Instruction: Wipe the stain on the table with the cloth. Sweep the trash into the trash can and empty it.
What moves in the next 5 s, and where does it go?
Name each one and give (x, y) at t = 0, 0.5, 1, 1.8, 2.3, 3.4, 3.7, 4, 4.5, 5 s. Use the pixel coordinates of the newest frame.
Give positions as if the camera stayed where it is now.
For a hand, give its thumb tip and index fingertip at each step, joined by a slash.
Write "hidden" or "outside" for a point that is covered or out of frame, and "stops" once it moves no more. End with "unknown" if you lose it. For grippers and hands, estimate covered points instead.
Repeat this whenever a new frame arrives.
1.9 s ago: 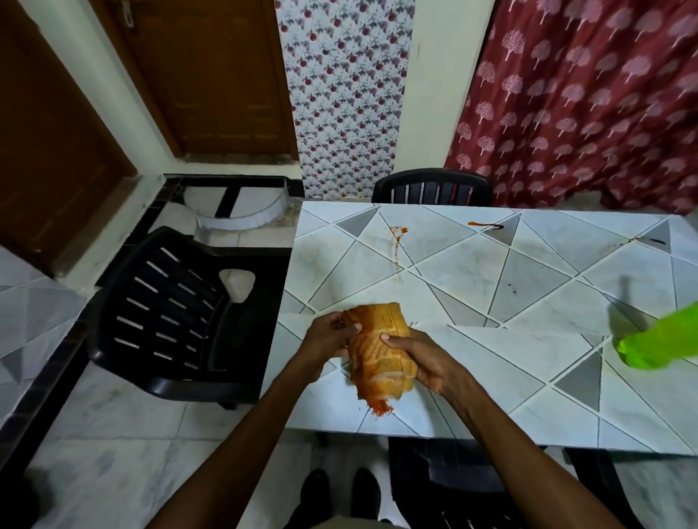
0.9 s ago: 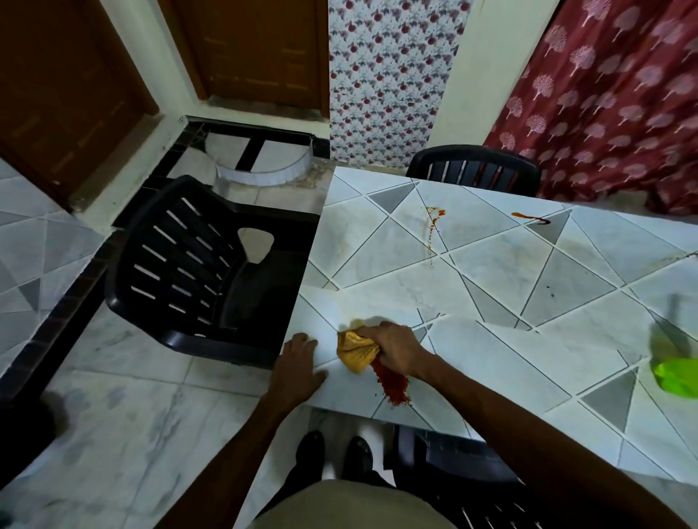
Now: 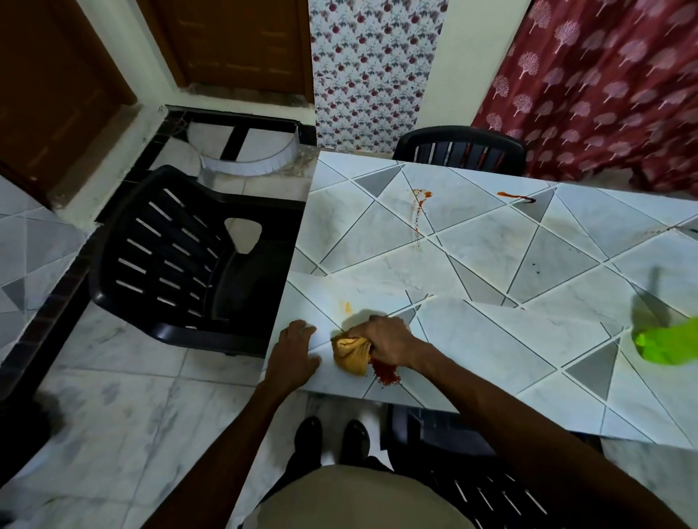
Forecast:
orange-yellow cloth: (353, 352) (437, 324) (379, 349) (383, 336) (160, 371) outside outside outside outside outside
black lined trash can: (20, 428) (20, 428) (20, 428) (20, 428) (20, 428) (20, 428) (25, 448) (44, 440) (21, 436) outside
pile of red crumbs: (385, 372) (385, 372) (367, 362) (357, 357) stops
left hand: (319, 359)/(312, 328) (336, 358)/(331, 335) (330, 358)/(327, 336) (308, 343)/(307, 330) (94, 394)/(99, 387) outside outside outside outside outside
right hand: (366, 348)/(346, 332) (443, 326)/(433, 313) (375, 345)/(374, 326) (383, 320)/(380, 304) (150, 354)/(159, 358) outside outside outside outside outside

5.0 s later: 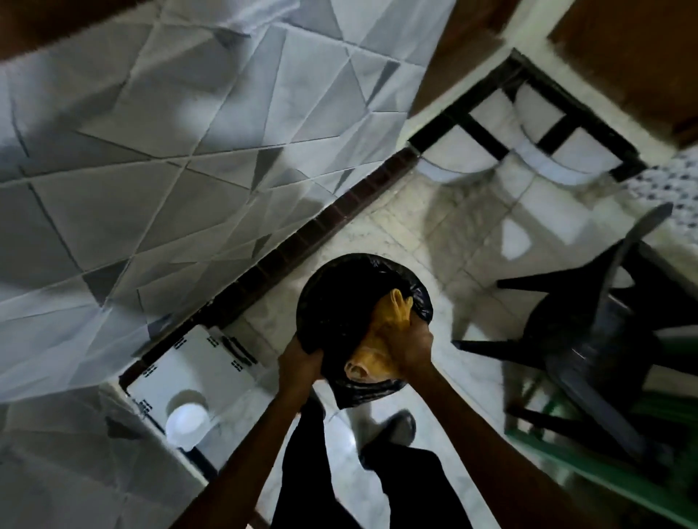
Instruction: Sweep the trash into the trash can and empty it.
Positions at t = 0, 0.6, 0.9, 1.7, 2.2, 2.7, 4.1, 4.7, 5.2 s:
orange-yellow cloth: (381, 338) outside outside outside outside outside outside outside outside
black lined trash can: (360, 322) (500, 464) outside outside outside outside outside outside outside
left hand: (327, 349)/(314, 336) outside/(488, 507) outside outside outside outside outside outside outside
right hand: (380, 319)/(395, 320) outside/(609, 516) outside outside outside outside outside outside outside

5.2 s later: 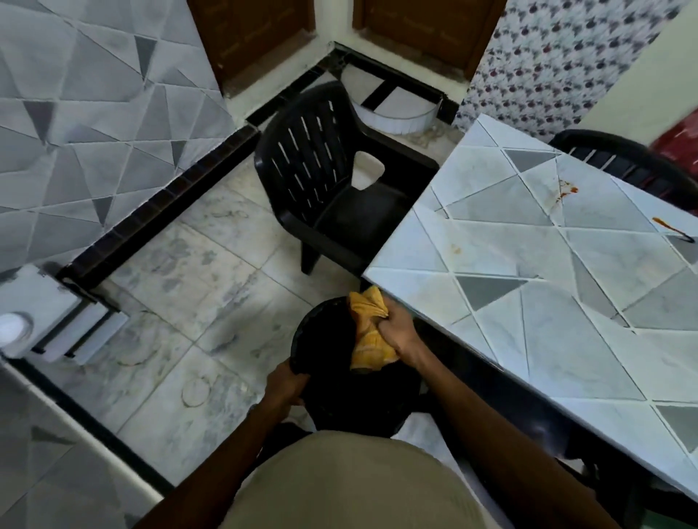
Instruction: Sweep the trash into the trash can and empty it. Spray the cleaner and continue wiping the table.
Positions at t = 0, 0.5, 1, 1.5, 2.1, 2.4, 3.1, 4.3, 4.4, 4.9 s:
orange-yellow cloth: (370, 328) (228, 289) (134, 217) (117, 198) (133, 242) (133, 244) (73, 203) (205, 291) (239, 305) (451, 365)
black lined trash can: (352, 366) (194, 312) (113, 233) (90, 215) (115, 251) (118, 252) (128, 252) stops
left hand: (309, 373)/(308, 368) (155, 326)/(152, 320) (80, 255)/(75, 260) (72, 241)/(66, 246) (113, 270)/(112, 280) (118, 273)/(115, 278) (58, 231)/(62, 226) (198, 262)/(208, 267) (234, 278)/(249, 279) (456, 339)/(462, 335)
right hand: (375, 321)/(370, 307) (225, 265)/(230, 274) (118, 210)/(137, 211) (111, 191)/(121, 194) (132, 239)/(135, 238) (129, 239)/(138, 243) (57, 191)/(88, 207) (213, 293)/(225, 294) (247, 307)/(261, 309) (474, 373)/(488, 377)

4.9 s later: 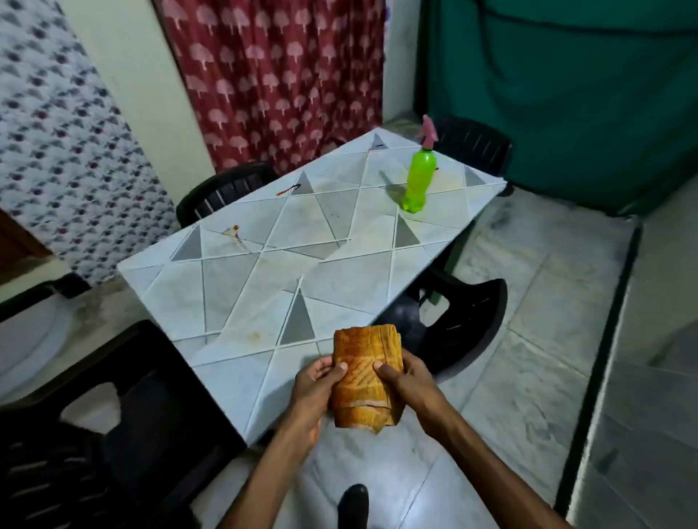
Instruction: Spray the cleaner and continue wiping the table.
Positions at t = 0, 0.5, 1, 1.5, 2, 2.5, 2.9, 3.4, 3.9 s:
orange-yellow cloth: (366, 376) (457, 279) (511, 220) (489, 189) (473, 173) (475, 181) (456, 207) (392, 245) (334, 263)
left hand: (347, 367)/(344, 360) (449, 262)/(444, 261) (509, 207)/(504, 206) (487, 177)/(484, 176) (475, 163)/(470, 164) (485, 169)/(481, 171) (470, 197)/(466, 198) (406, 242)/(393, 236) (337, 258)/(323, 256)
right hand: (375, 360)/(378, 349) (473, 264)/(468, 257) (526, 201)/(516, 200) (497, 171)/(489, 173) (481, 155)/(474, 160) (484, 162)/(475, 163) (470, 190)/(456, 189) (400, 228)/(386, 226) (353, 257)/(347, 251)

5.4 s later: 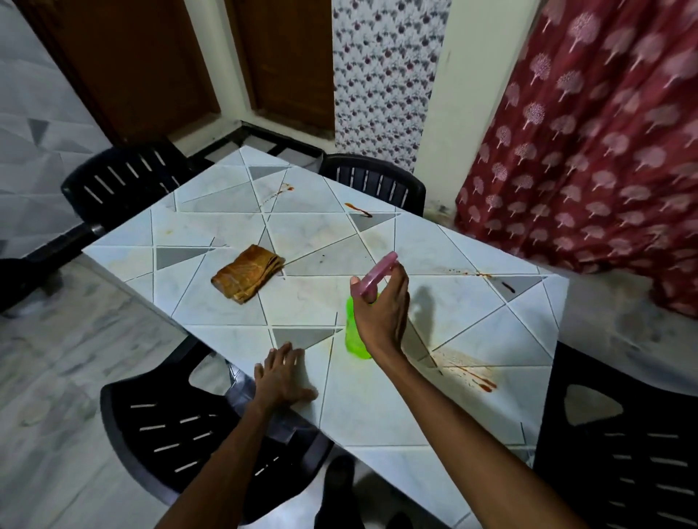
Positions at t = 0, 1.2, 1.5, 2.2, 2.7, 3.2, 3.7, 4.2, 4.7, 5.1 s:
green spray bottle with pink nozzle: (361, 323) (529, 395) (507, 374) (382, 320) (387, 378) (474, 451) (565, 516) outside outside (420, 502)
left hand: (318, 391)/(300, 350) (447, 341)/(440, 299) (448, 335)/(438, 300) (346, 294)/(334, 277) (326, 309)/(300, 287) (391, 349)/(368, 314) (454, 417)/(433, 368) (472, 442)/(444, 391) (412, 441)/(393, 390) (330, 405)/(313, 364)
right hand: (353, 282)/(386, 267) (565, 311)/(553, 321) (541, 288)/(530, 299) (396, 235)/(389, 250) (365, 286)/(360, 309) (459, 337)/(448, 352) (586, 383)/(563, 398) (605, 472)/(582, 477) (511, 448)/(497, 454) (403, 370)/(392, 387)

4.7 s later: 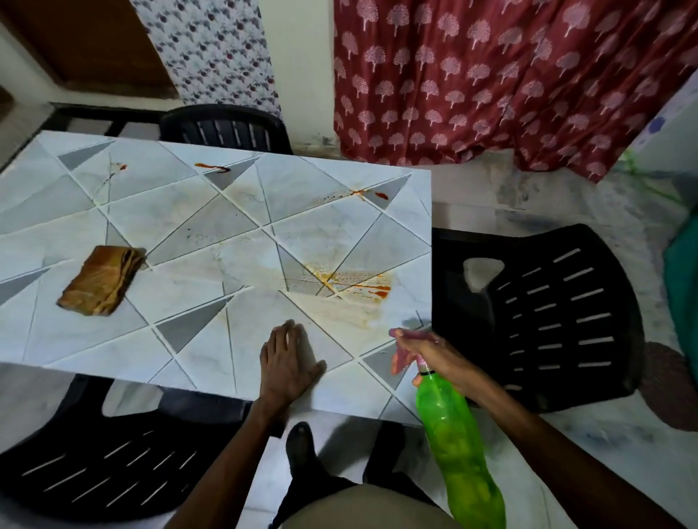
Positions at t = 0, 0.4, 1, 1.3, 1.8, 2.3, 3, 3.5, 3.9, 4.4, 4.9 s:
green spray bottle with pink nozzle: (456, 445) (329, 414) (254, 439) (299, 454) (414, 491) outside (507, 502) (376, 356) (185, 235) (50, 187) (7, 177)
left hand: (325, 366)/(298, 330) (238, 371)/(212, 341) (169, 376)/(130, 354) (194, 380)/(156, 350) (289, 394)/(256, 347) (375, 424)/(343, 358) (383, 403)/(347, 345) (293, 314)/(286, 297) (169, 286)/(169, 274) (63, 272)/(53, 277) (67, 287)/(46, 277)
right hand: (396, 335)/(388, 345) (285, 311)/(284, 329) (173, 365)/(186, 383) (228, 369)/(242, 397) (353, 370)/(348, 374) (474, 422)/(471, 442) (476, 359)/(468, 404) (349, 247)/(341, 253) (154, 168)/(155, 162) outside/(10, 127) outside

